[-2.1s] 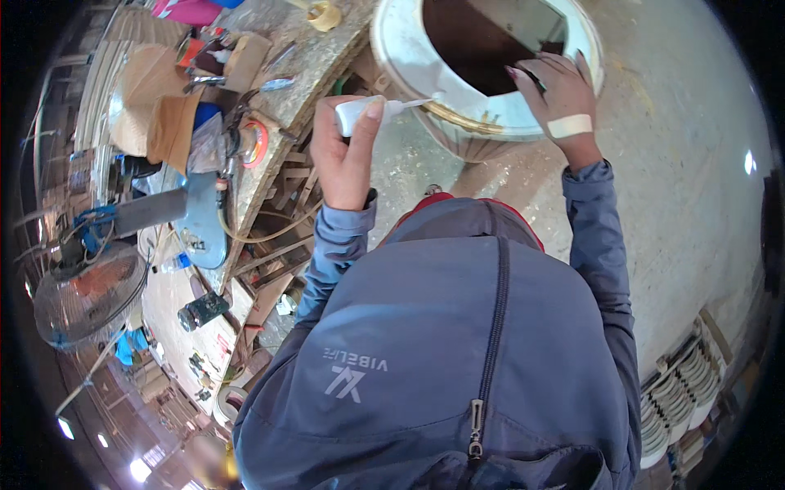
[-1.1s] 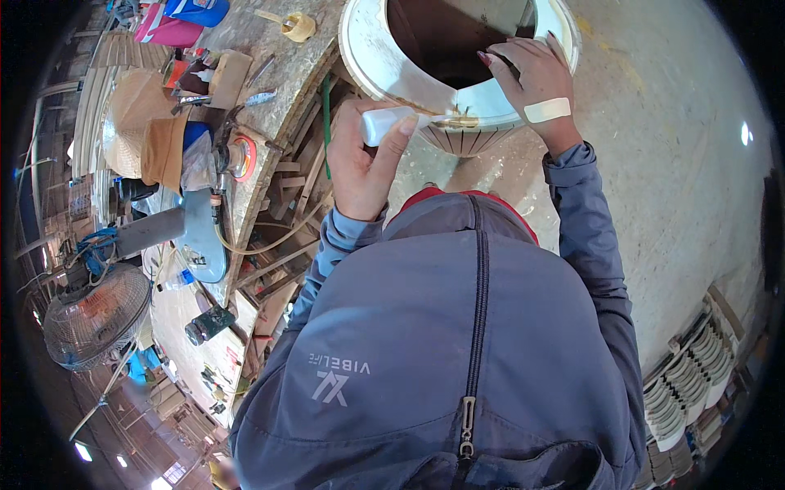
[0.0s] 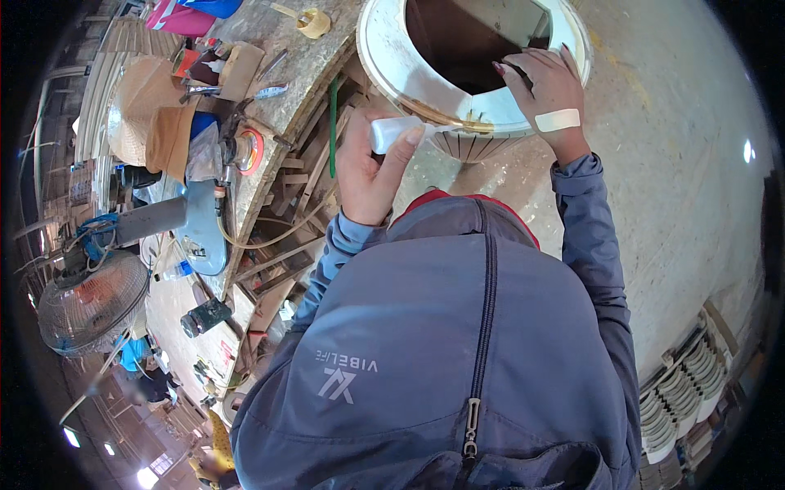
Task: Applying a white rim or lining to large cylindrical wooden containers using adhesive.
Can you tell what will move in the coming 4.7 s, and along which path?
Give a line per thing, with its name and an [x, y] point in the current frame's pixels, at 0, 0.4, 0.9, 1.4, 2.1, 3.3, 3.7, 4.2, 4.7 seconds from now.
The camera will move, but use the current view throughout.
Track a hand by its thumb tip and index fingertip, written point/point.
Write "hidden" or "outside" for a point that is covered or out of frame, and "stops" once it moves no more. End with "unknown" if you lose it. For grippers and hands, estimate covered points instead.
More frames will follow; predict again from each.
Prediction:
small white glue bottle with long nozzle: [397, 132] [359, 131] [351, 140] [312, 72] [291, 64] stops
slatted wooden container with white rim: [473, 51] [473, 51] [473, 51] [473, 51] [473, 51] [477, 42] [470, 40] [488, 45] [486, 47]
left hand: [413, 131]/[393, 121] [343, 132]/[356, 124] [361, 150]/[347, 125] [324, 76]/[304, 68] [304, 69]/[287, 60] [530, 79]/[506, 99] [526, 68]/[508, 88] [539, 72]/[521, 85] [544, 78]/[527, 83]
right hand: [506, 70]/[508, 58] [504, 69]/[509, 64] [497, 76]/[504, 76] [515, 82]/[517, 75] [531, 88]/[529, 82] [526, 29]/[536, 18] [494, 19]/[501, 5] [501, 18]/[507, 9] [505, 21]/[512, 14]

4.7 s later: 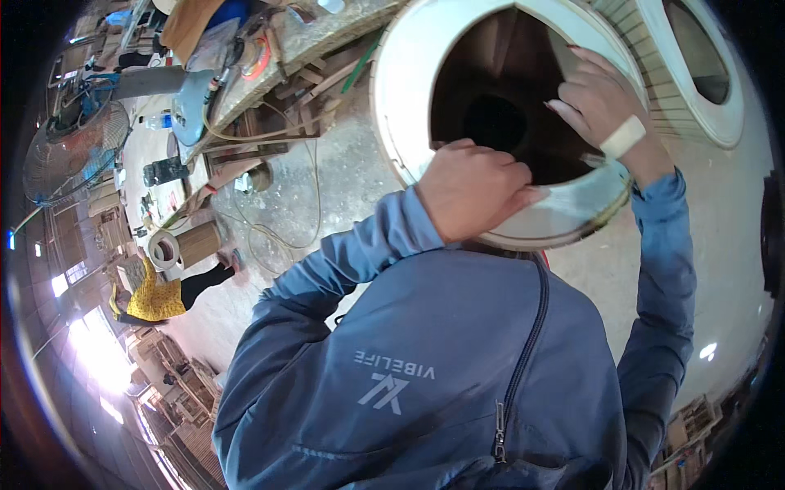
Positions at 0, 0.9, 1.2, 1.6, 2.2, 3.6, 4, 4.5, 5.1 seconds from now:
slatted wooden container with white rim: [509, 113] [507, 113] [512, 101] [499, 88] [500, 102] [504, 102] [510, 97] stops
left hand: [528, 194]/[511, 181] [391, 85]/[400, 53] [407, 68]/[417, 37] [395, 45]/[413, 30] outside [391, 133]/[395, 123] [370, 156]/[404, 127] [376, 163]/[405, 128] [384, 160]/[414, 129]
right hand: [555, 101]/[570, 99] [426, 144]/[459, 152] [435, 130]/[467, 148] [429, 116]/[462, 137] [440, 141]/[464, 140] [401, 166]/[436, 115] [409, 158]/[440, 113] [410, 146]/[447, 110] [412, 148]/[448, 114]

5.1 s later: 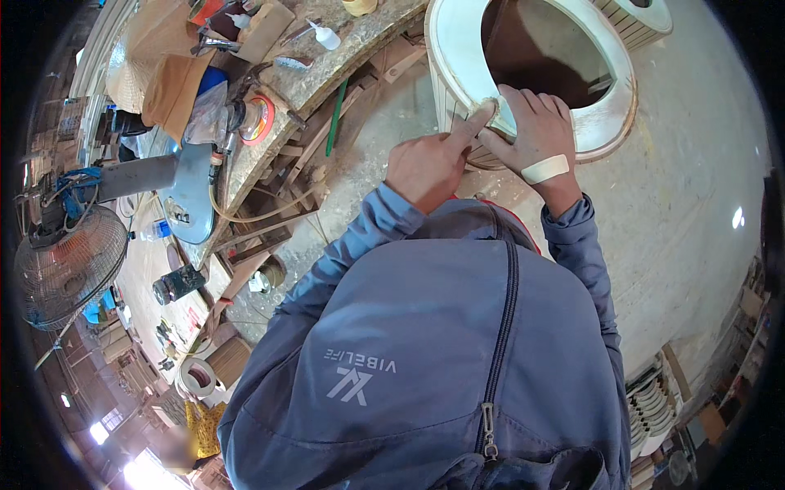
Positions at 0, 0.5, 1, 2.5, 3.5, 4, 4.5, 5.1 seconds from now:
left hand: [463, 151]/[485, 109] [456, 150]/[474, 99] [440, 140]/[443, 88] [453, 156]/[483, 105] [462, 157]/[483, 108] [459, 158]/[490, 113] [451, 147]/[461, 87] [455, 162]/[476, 103]
right hand: [485, 129]/[503, 90] [481, 129]/[505, 88] [481, 123]/[502, 86] [494, 143]/[508, 79] [499, 140]/[505, 79] [494, 142]/[501, 78] [486, 142]/[479, 87] [501, 144]/[501, 81]

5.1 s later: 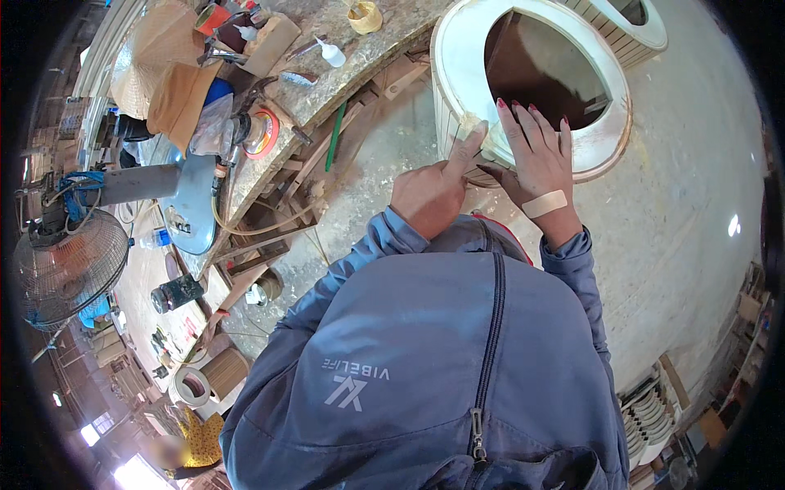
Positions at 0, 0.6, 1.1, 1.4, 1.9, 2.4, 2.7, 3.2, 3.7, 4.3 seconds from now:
left hand: [456, 181]/[477, 125] [456, 163]/[466, 105] [452, 176]/[455, 115] [460, 184]/[480, 130] [452, 166]/[479, 113] [450, 165]/[458, 106] [458, 180]/[486, 131] [448, 161]/[450, 101] [453, 171]/[477, 117] [451, 180]/[486, 133]
right hand: [500, 164]/[502, 103] [487, 160]/[501, 101] [478, 165]/[474, 111] [494, 166]/[502, 106] [498, 165]/[500, 104] [481, 163]/[489, 102] [489, 165]/[503, 101] [483, 164]/[475, 110] [505, 168]/[505, 102] [503, 168]/[503, 101]

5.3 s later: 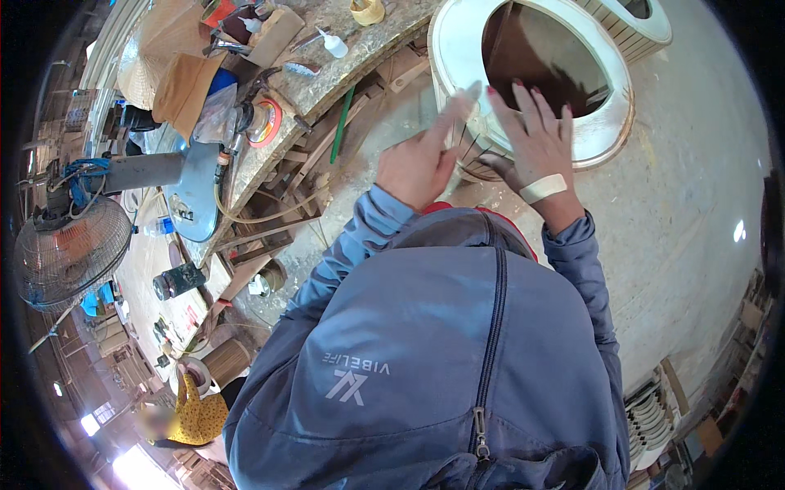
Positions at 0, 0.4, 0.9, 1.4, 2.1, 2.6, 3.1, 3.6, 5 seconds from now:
left hand: [451, 158]/[455, 98] [450, 170]/[449, 112] [439, 138]/[443, 82] [435, 145]/[427, 89] [432, 130]/[431, 72] [447, 151]/[459, 90] [449, 171]/[473, 114] [446, 164]/[478, 112] [472, 184]/[492, 121]
right hand: [484, 153]/[489, 91] [468, 143]/[467, 79] [467, 147]/[474, 85] [465, 143]/[454, 85] [466, 139]/[457, 80] [494, 151]/[495, 87] [484, 148]/[495, 84] [485, 151]/[496, 84] [513, 161]/[513, 98]

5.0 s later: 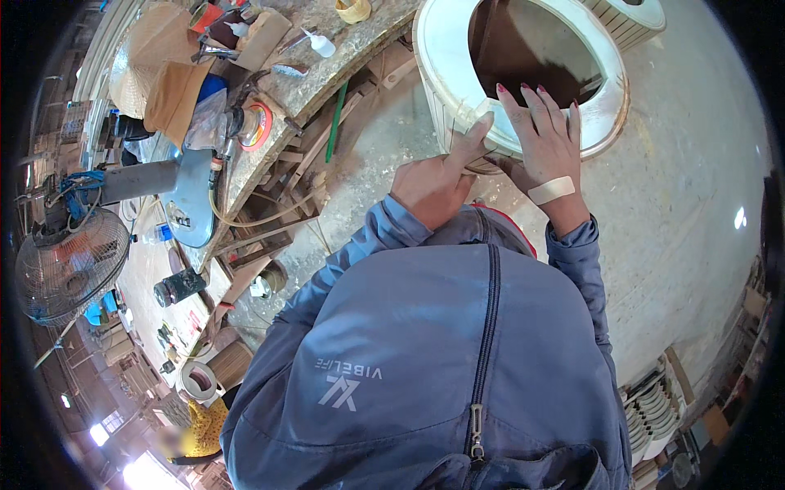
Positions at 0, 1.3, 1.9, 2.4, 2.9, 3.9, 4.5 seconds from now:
left hand: [464, 178]/[482, 114] [451, 154]/[464, 92] [441, 151]/[470, 103] [441, 156]/[466, 102] [247, 43]/[247, 39] [249, 33]/[247, 35] [457, 120]/[460, 109]
right hand: [506, 153]/[503, 90] [501, 156]/[502, 87] [503, 159]/[502, 89] [493, 152]/[496, 82] [490, 153]/[497, 85] [481, 152]/[492, 89] [495, 157]/[503, 84]

